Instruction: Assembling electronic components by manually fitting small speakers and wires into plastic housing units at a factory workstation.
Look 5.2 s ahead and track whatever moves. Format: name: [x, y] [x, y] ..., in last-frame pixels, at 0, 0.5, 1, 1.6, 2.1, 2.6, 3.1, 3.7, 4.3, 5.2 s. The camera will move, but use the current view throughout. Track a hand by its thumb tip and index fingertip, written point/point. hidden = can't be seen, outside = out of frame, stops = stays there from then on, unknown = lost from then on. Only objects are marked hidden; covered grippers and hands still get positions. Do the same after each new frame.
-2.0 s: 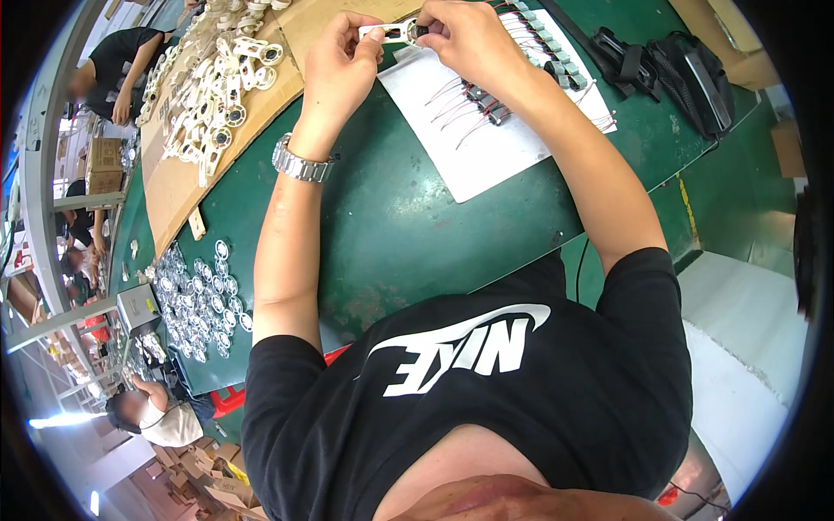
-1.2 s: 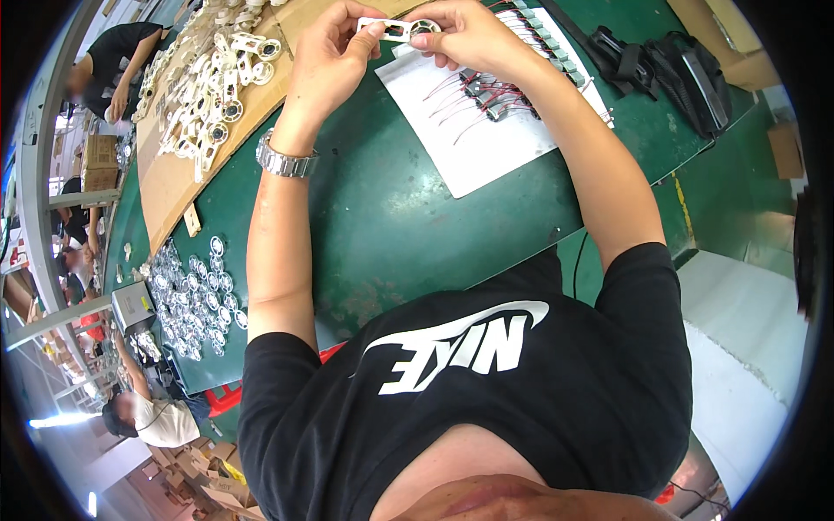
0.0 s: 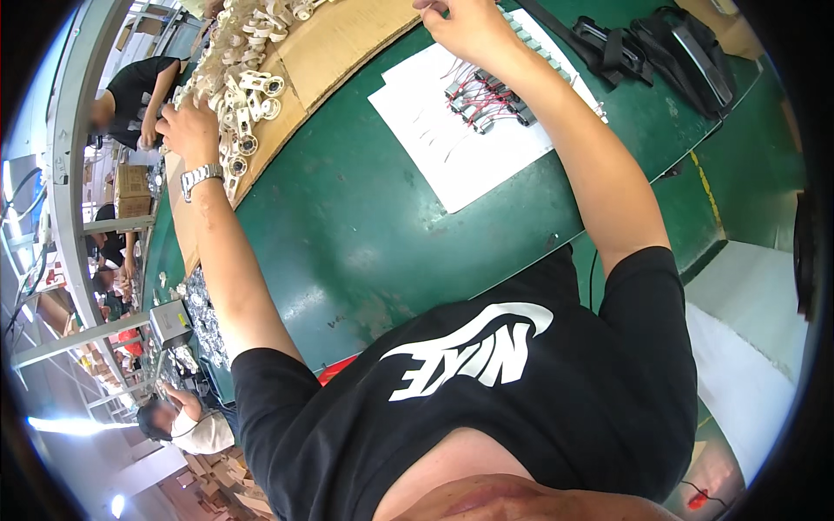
white plastic housing: hidden hidden [306, 15] [306, 51] [286, 49] [299, 32] [301, 32] [299, 38] [315, 47] [339, 53]
small wired speaker: hidden hidden hidden hidden hidden hidden [455, 71] [421, 38] [385, 33] [402, 60]
left hand: [202, 97]/[188, 94] [308, 20]/[294, 2] [310, 30]/[300, 32] [314, 39]/[329, 41] [283, 39]/[319, 47] [309, 30]/[331, 38] [310, 33]/[323, 30] [306, 37]/[324, 35] [300, 39]/[324, 39] [326, 45]/[337, 49]
right hand: [434, 6]/outside [415, 27]/[408, 22] [434, 29]/[426, 24] [489, 47]/[466, 46] [480, 50]/[497, 40] [437, 49]/[437, 37] [465, 74]/[456, 64] [420, 43]/[418, 31] [387, 31]/[385, 19] [396, 65]/[394, 57]

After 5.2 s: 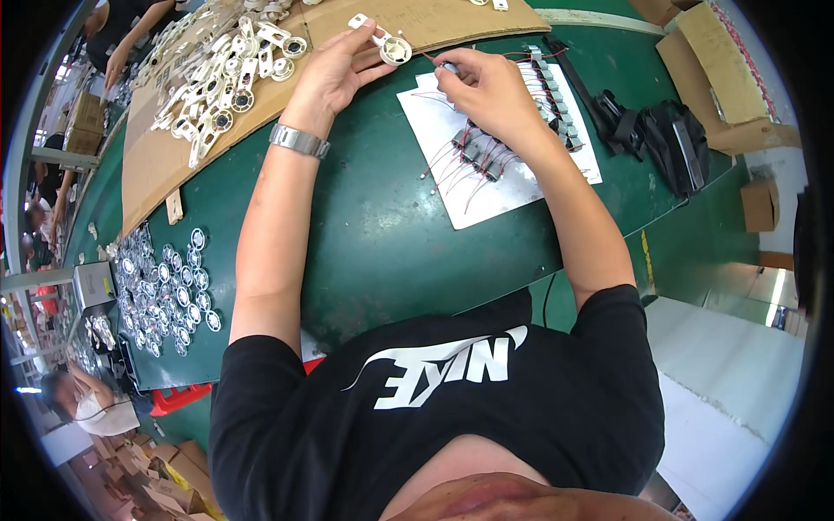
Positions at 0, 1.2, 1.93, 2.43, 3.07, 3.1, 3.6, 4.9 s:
white plastic housing: [380, 39] [427, 49] [422, 42] [438, 47] [420, 43] [422, 43] [426, 45] hidden
small wired speaker: [468, 112] [468, 112] [468, 112] [468, 112] [468, 112] [468, 112] [468, 112] [450, 103]
left hand: [373, 26]/[379, 35] [437, 45]/[423, 59] [417, 36]/[422, 41] [432, 41]/[436, 46] [416, 33]/[423, 37] [415, 32]/[421, 37] [418, 33]/[422, 39] outside
right hand: [444, 74]/[438, 65] [438, 78]/[450, 69] [440, 62]/[448, 49] [444, 63]/[435, 51] [446, 53]/[427, 55] [446, 52]/[426, 54] [438, 60]/[424, 69] [459, 107]/[455, 101]

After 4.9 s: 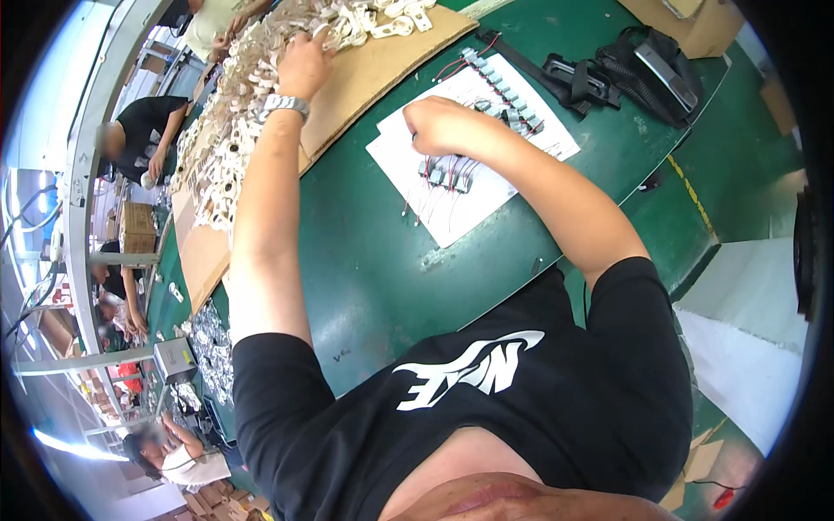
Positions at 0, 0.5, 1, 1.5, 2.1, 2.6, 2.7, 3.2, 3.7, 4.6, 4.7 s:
white plastic housing: hidden [319, 61] [310, 79] [340, 111] [352, 112] [357, 110] [359, 109] stops
small wired speaker: [416, 135] [406, 125] [397, 98] [381, 114] [383, 116] [375, 117] [381, 112] [378, 116] [367, 118] [377, 119] [378, 117]
left hand: [333, 51]/[328, 31] [327, 63]/[313, 67] [317, 85]/[316, 82] [325, 98]/[355, 94] [344, 99]/[356, 84] [360, 101]/[343, 85] [362, 102]/[346, 83] [364, 102]/[367, 89] [339, 99]/[366, 97] stops
right hand: [425, 136]/[422, 131] [416, 127]/[414, 117] [389, 101]/[390, 93] [380, 114]/[378, 106] [381, 121]/[382, 104] [375, 122]/[383, 110] [378, 116]/[387, 104] [385, 122]/[391, 107] [368, 124]/[363, 105] [373, 118]/[374, 118] [376, 116]/[367, 101]

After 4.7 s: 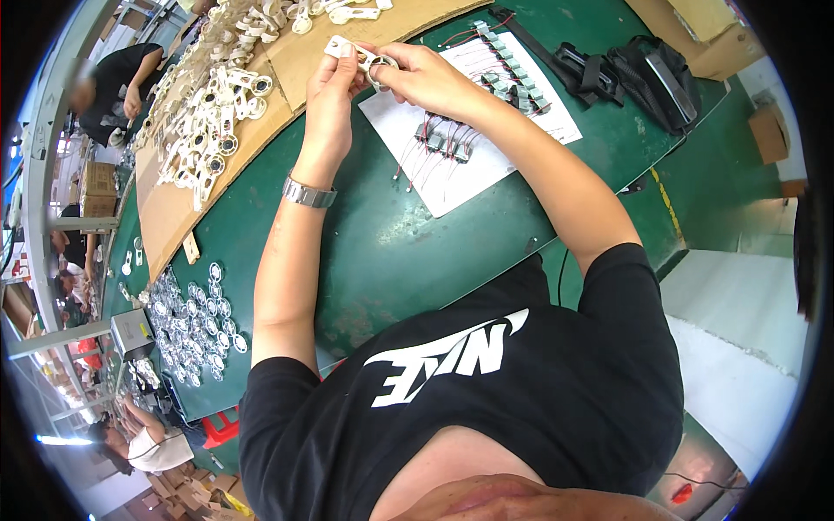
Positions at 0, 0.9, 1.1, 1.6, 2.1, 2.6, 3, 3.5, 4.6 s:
white plastic housing: [364, 61] [268, 53] hidden hidden hidden hidden hidden hidden hidden
white plastic housing: hidden hidden hidden hidden [312, 48] [339, 59] [342, 52] [350, 44] [351, 45]
small wired speaker: hidden [434, 107] [434, 107] [434, 107] [426, 102] [430, 90] [410, 61] [391, 63] [377, 69]
left hand: [349, 49]/[372, 50] [286, 48]/[274, 57] [198, 69]/[183, 67] [345, 21]/[359, 7] [308, 31]/[318, 34] [318, 60]/[330, 52] [324, 47]/[336, 51] [330, 41]/[346, 43] [332, 41]/[345, 45]
right hand: [376, 73]/[365, 58] [391, 54]/[384, 50] [405, 48]/[397, 43] [432, 64]/[421, 62] [443, 112]/[423, 110] [423, 109]/[425, 102] [397, 72]/[402, 70] [383, 71]/[398, 57] [370, 77]/[385, 71]

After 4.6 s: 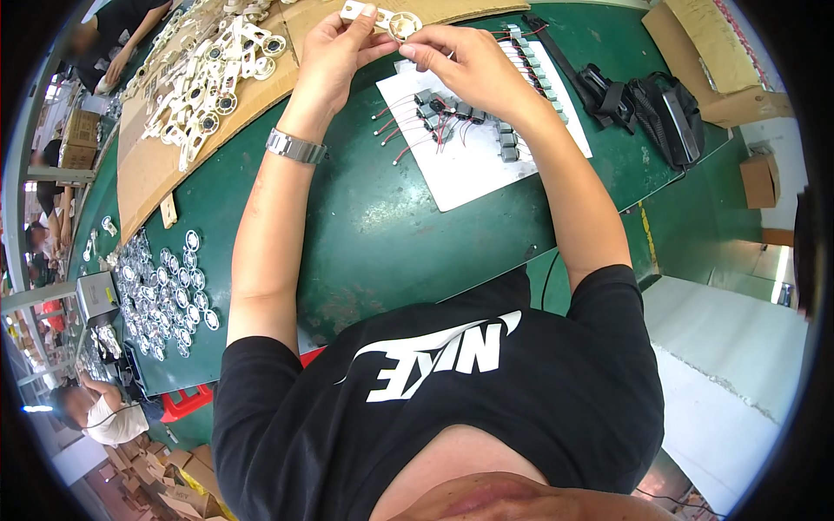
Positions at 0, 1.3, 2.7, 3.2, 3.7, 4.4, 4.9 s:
white plastic housing: [384, 20] [406, 34] [418, 30] [416, 29] [420, 32] hidden hidden
small wired speaker: [412, 49] [429, 42] [436, 42] [432, 39] [436, 42] hidden hidden
left hand: [367, 11]/[377, 19] [411, 29]/[409, 35] [405, 20]/[410, 25] [397, 16]/[405, 26] [405, 23]/[412, 25] [218, 9]/[211, 6] outside
right hand: [403, 55]/[415, 53] [430, 47]/[438, 37] [426, 46]/[415, 31] [421, 44]/[413, 39] [427, 35]/[415, 35] [456, 95]/[441, 79] outside

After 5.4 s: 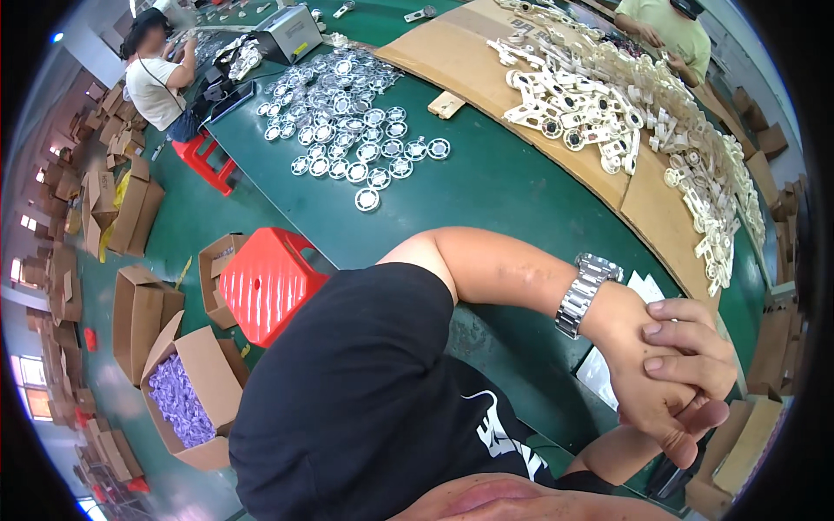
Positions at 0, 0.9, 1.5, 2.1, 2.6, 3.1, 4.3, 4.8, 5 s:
white plastic housing: hidden hidden hidden hidden hidden hidden [647, 211] [652, 236] [656, 244]
small wired speaker: hidden hidden hidden hidden [654, 322] [654, 322] [643, 290] [666, 294] [656, 293]
left hand: [676, 456]/[637, 421] [661, 469]/[641, 423] [653, 482]/[655, 428] [748, 319]/[751, 310] [701, 177]/[694, 173] [671, 175]/[668, 159] [654, 195]/[652, 205] [656, 222]/[660, 232] [658, 230]/[664, 239]
right hand: [699, 449]/[660, 363] [721, 449]/[684, 364] [658, 493]/[701, 399] [776, 389]/[781, 316] unknown

